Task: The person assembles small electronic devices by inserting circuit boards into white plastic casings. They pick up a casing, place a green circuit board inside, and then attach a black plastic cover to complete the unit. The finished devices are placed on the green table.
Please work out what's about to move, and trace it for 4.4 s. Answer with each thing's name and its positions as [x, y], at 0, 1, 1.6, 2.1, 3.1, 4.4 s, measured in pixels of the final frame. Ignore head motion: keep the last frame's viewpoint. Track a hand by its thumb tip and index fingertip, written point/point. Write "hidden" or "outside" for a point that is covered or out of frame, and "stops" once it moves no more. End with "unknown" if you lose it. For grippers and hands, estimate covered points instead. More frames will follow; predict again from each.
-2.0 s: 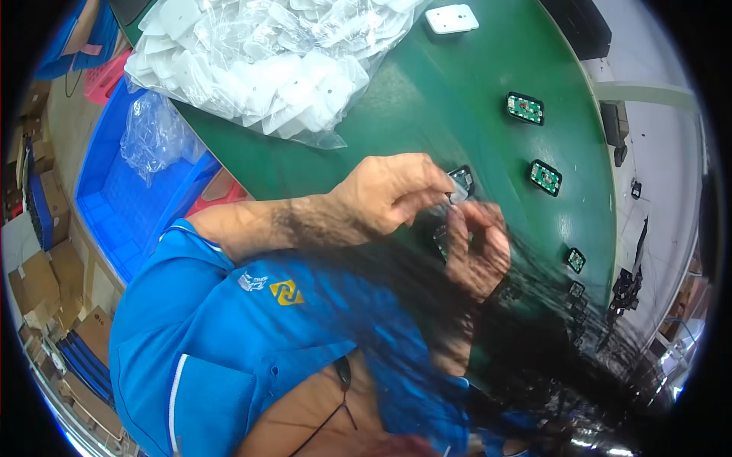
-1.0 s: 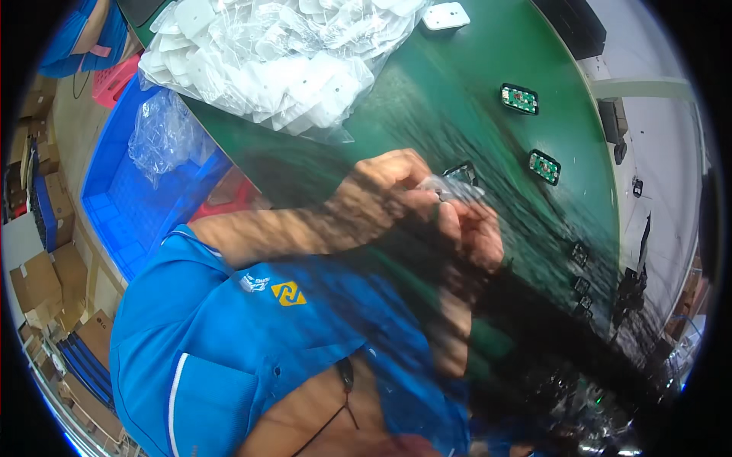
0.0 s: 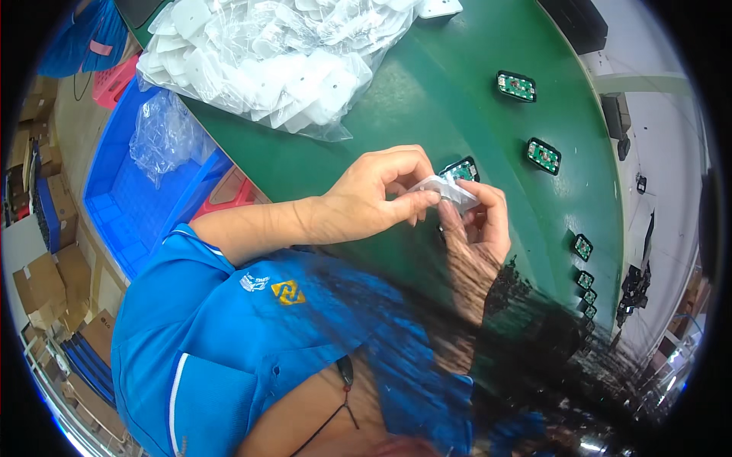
white plastic cover: [444, 192] [437, 126] [455, 111] [441, 126] hidden [468, 51]
black casing with circuit board: [516, 87] [511, 95] [480, 196] [457, 170] [428, 150] [458, 65]
black casing with circuit board: [460, 174] [460, 174] [460, 174] [420, 168] [377, 181] [377, 181]
left hand: [433, 199]/[430, 198] [449, 108]/[447, 82] [428, 114]/[443, 97] [412, 124]/[440, 100] [390, 136]/[432, 127] [443, 37]/[432, 18]
right hand: [438, 203]/[458, 186] [510, 94]/[528, 80] [472, 207]/[493, 176] [456, 187]/[467, 157] [450, 171]/[440, 134] [507, 275]/[520, 271]

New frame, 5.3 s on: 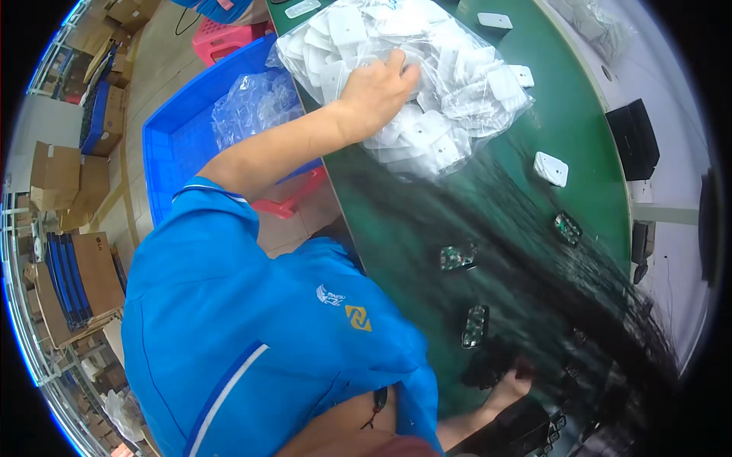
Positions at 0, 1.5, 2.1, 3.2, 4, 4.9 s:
white plastic cover: hidden [483, 282] [513, 261] [493, 279] [495, 231] [512, 228]
black casing with circuit board: [567, 228] [567, 228] [567, 228] [567, 228] [560, 214] [542, 312]
left hand: [398, 93]/[406, 73] [482, 302]/[507, 277] [487, 258]/[493, 257] [485, 282]/[486, 276] [508, 213]/[510, 209] [518, 270]/[522, 281]
right hand: [517, 360]/[519, 358] [504, 280]/[506, 280] [517, 285]/[523, 287] [488, 285]/[502, 285] [552, 219]/[565, 205] [511, 302]/[523, 302]

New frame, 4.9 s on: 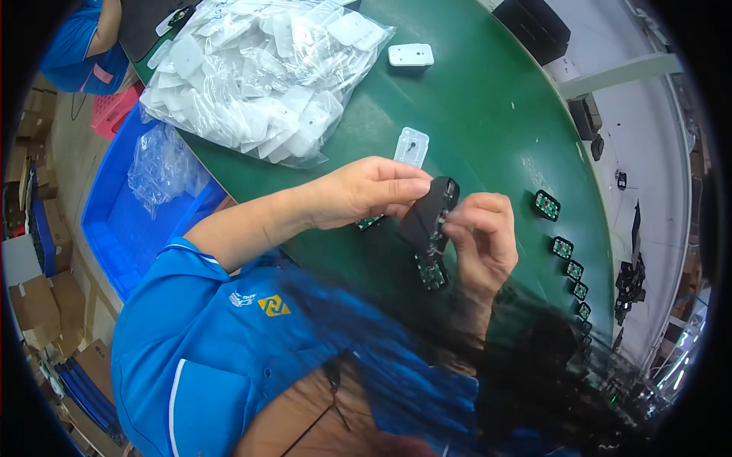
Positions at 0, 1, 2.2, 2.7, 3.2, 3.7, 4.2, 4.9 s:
white plastic cover: [411, 149] [411, 149] [419, 142] [438, 135] [456, 128] [472, 122] [465, 100] [465, 100]
black casing with circuit board: [429, 214] [425, 198] [466, 207] [426, 161] [423, 168] [462, 131] hidden hidden
left hand: [424, 183]/[445, 195] [407, 206]/[427, 171] [410, 175]/[419, 141] [393, 155]/[431, 141] [388, 170]/[422, 151] [462, 105]/[452, 105] [459, 89]/[449, 71] [275, 105]/[270, 84]
right hand: [439, 224]/[451, 217] [428, 198]/[443, 194] [462, 233]/[475, 208] [444, 182]/[446, 154] [434, 183]/[436, 156] [549, 228]/[551, 219] [514, 305]/[520, 302] [510, 308]/[513, 307]

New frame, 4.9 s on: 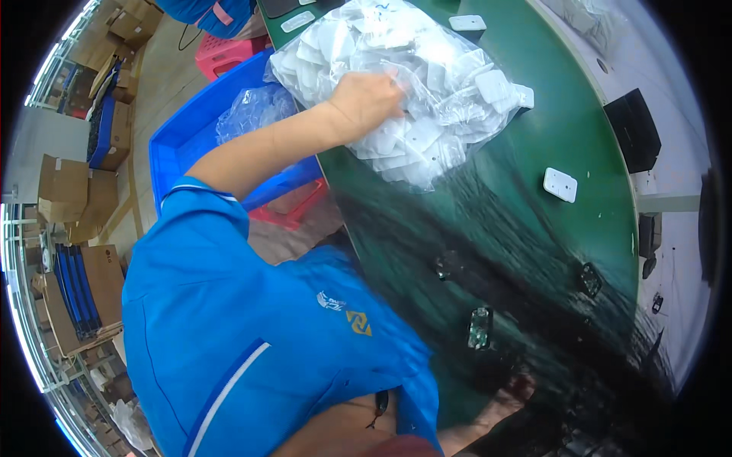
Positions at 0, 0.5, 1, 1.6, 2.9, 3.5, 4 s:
white plastic cover: hidden hidden [386, 89] [508, 271] [511, 281] [521, 249] [533, 251]
black casing with circuit board: [589, 279] [589, 279] [589, 279] [589, 279] [589, 279] [588, 256] [543, 303]
left hand: [396, 113]/[398, 92] [416, 107]/[417, 73] [369, 90]/[381, 74] [488, 283]/[498, 269] [491, 278]/[497, 274] [523, 232]/[533, 234] [504, 259]/[527, 244]
right hand: [516, 376]/[519, 377] [542, 364]/[543, 364] [537, 322]/[538, 323] [510, 284]/[514, 282] [496, 284]/[506, 287] [579, 266]/[594, 255] [544, 315]/[555, 306]

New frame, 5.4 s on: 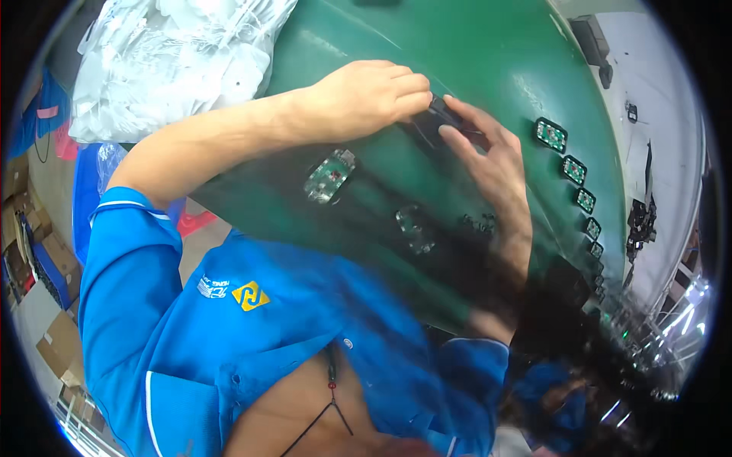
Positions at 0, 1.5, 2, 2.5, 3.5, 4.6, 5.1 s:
black casing with circuit board: [435, 122] hidden hidden hidden hidden [449, 28] [449, 28]
clear bag of white covers: [177, 63] [177, 63] [168, 45] [182, 22] [172, 55] [199, 62] [199, 62]
left hand: [399, 121]/[428, 98] [322, 126]/[343, 100] [140, 75]/[145, 60] outside [174, 170]/[154, 170] [190, 94]/[182, 83] [394, 229]/[424, 219]
right hand: [445, 132]/[450, 102] [512, 247]/[513, 250] [526, 201]/[526, 194] [520, 195]/[523, 186] [249, 6]/outside [359, 133]/[376, 95] [422, 233]/[459, 183]

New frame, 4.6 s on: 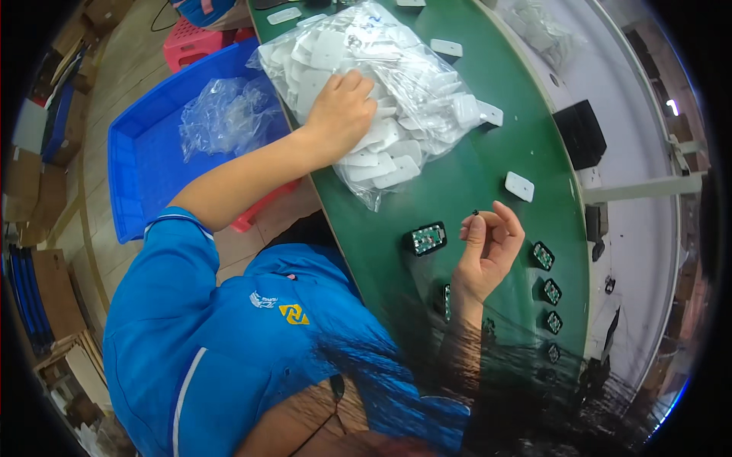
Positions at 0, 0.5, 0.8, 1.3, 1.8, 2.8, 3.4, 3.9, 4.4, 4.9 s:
white plastic cover: hidden [485, 263] [496, 264] [496, 260] [506, 260] [492, 269] [495, 276] [492, 269] [479, 251] [500, 256]
left hand: [364, 118]/[368, 107] [464, 281]/[491, 275] [486, 275]/[495, 272] [489, 265]/[508, 241] [497, 270]/[510, 269] [485, 267]/[487, 266] [494, 275]/[487, 275] [490, 253]/[502, 250] [491, 237]/[493, 235] [523, 263]/[537, 244]
right hand: [476, 218]/[494, 204] [484, 285]/[509, 266] [494, 289]/[503, 282] [499, 278]/[506, 274] [491, 280]/[497, 279] [485, 274]/[490, 281] [492, 283]/[506, 286] [488, 273]/[496, 276] [537, 254]/[550, 241] [527, 276]/[555, 266]

